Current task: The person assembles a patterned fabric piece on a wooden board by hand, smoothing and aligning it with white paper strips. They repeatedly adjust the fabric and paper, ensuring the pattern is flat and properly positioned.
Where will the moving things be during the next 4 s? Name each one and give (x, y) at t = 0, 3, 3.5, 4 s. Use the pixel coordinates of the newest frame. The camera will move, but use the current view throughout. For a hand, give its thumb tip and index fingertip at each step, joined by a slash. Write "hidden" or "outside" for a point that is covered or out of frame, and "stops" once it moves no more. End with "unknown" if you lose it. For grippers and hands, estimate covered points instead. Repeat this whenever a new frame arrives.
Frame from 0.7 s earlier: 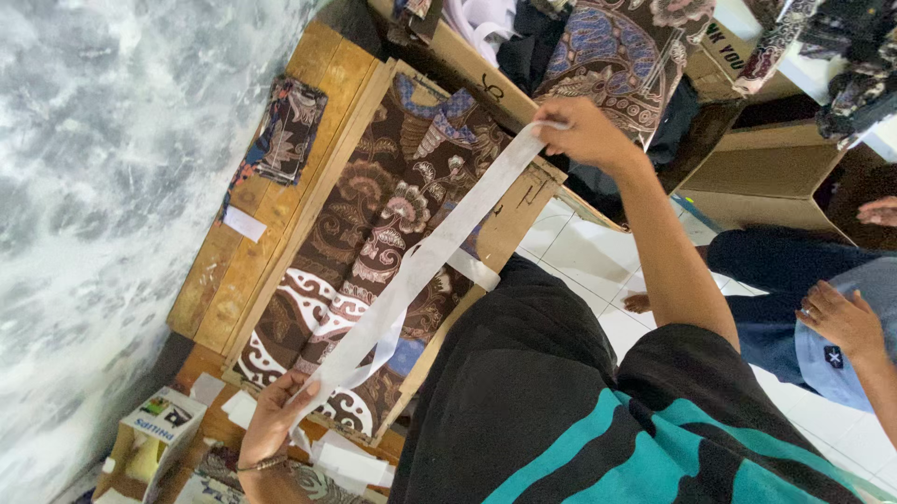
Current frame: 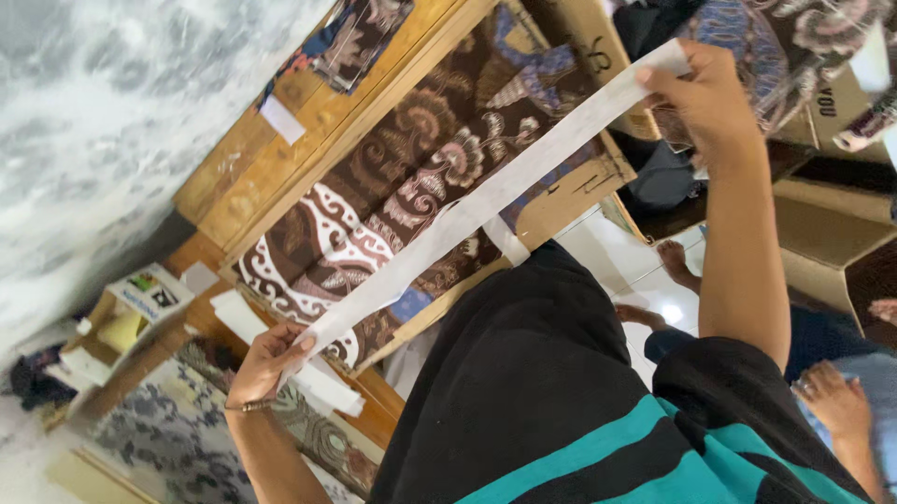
white paper strip: (488, 200) (394, 137) (373, 140) (394, 130)
right hand: (644, 78)/(643, 71) outside outside (513, 104)/(504, 99)

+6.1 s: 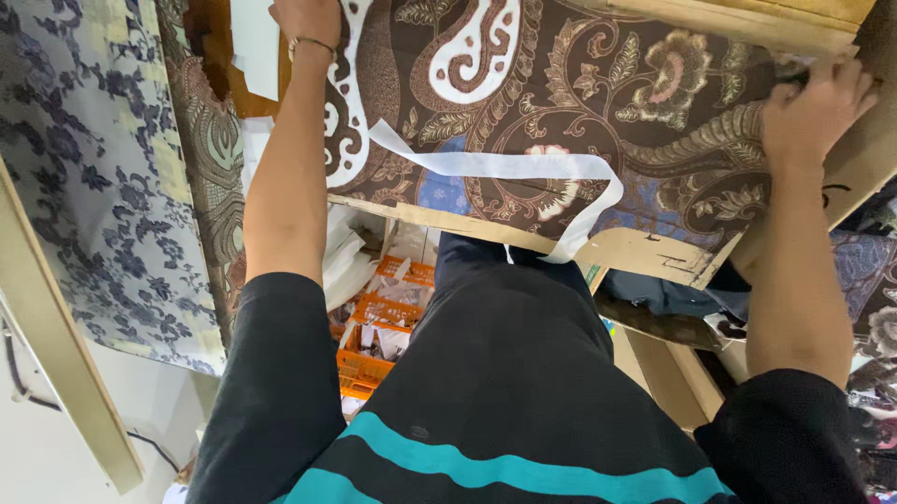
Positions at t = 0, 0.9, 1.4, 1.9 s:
white paper strip: (530, 167) (514, 166) (530, 146) (492, 152)
brown batik fabric piece: (547, 119) (542, 139) stops
right hand: (801, 104)/(815, 74) (587, 180)/(591, 171) (571, 222)/(595, 189) (618, 228)/(619, 221)

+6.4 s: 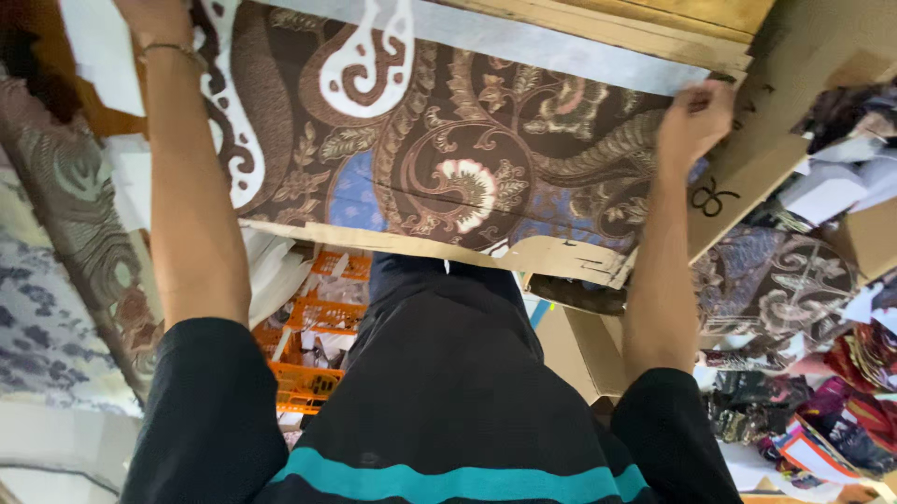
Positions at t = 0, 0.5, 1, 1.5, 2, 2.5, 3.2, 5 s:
white paper strip: (469, 31) (473, 33) (484, 18) outside stops
brown batik fabric piece: (771, 287) (771, 287) (771, 287) (771, 287) (771, 287) (780, 326) outside outside
right hand: (692, 84)/(697, 90) (691, 82)/(692, 93) (656, 93)/(700, 83) (565, 104)/(591, 83) (621, 289)/(643, 300) (653, 317)/(670, 318) outside unknown

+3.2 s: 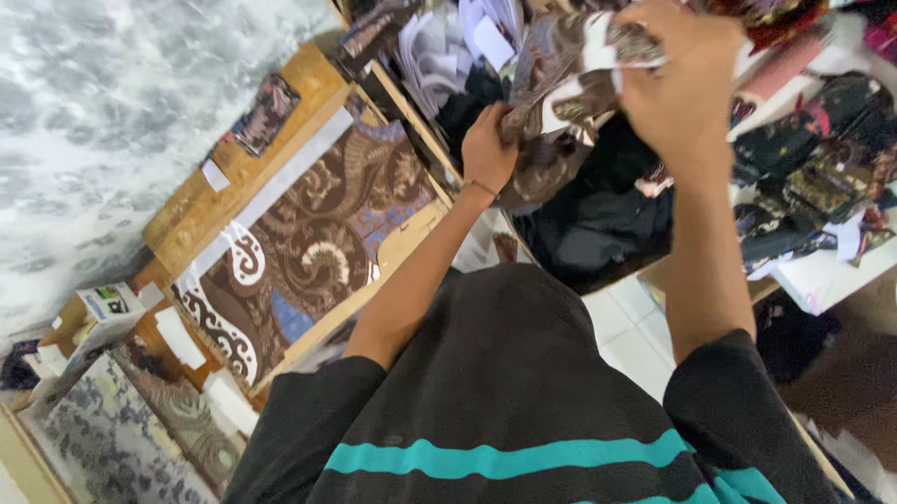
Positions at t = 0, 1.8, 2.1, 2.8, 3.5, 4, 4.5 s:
brown batik fabric piece: (568, 98) (434, 8) (500, 1) (374, 80) (257, 337) (221, 471) (251, 405)
left hand: (515, 129)/(510, 112) (580, 78)/(534, 32) outside outside outside outside (195, 484)/(195, 484)

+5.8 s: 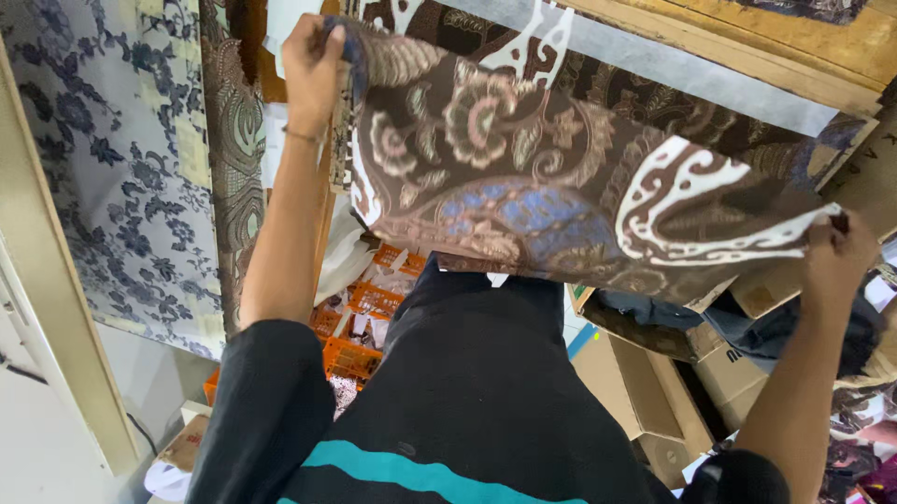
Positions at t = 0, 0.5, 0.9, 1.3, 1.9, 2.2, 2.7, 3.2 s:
left hand: (339, 33)/(342, 35) (358, 16)/(353, 15) (366, 7)/(355, 13) (459, 103)/(443, 76) (476, 244)/(491, 189) (474, 243)/(440, 180) (482, 191)/(429, 187) (545, 293)/(527, 292)
right hand: (820, 228)/(817, 232) (804, 176)/(803, 174) (803, 168)/(813, 147) (709, 179)/(763, 161) (495, 261)/(494, 251) (581, 221)/(594, 228) (629, 199)/(640, 211) (609, 278)/(616, 274)

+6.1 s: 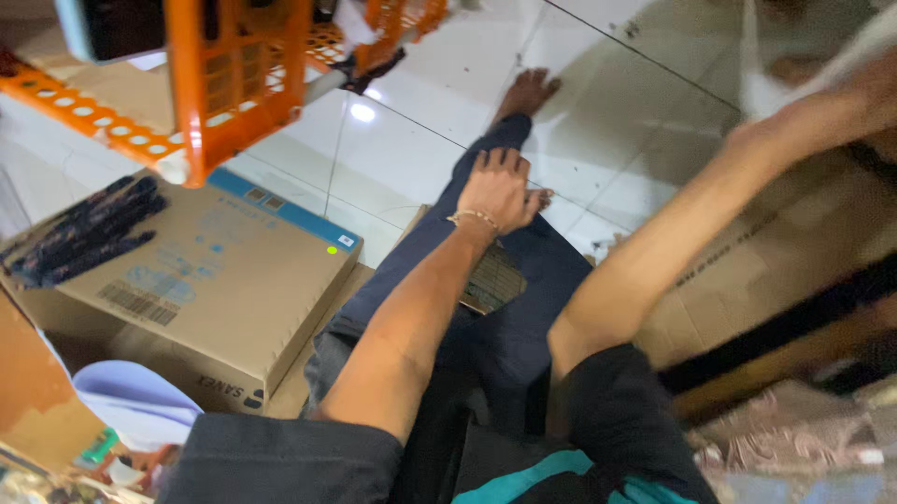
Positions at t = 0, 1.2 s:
left hand: (538, 197)/(519, 170) outside

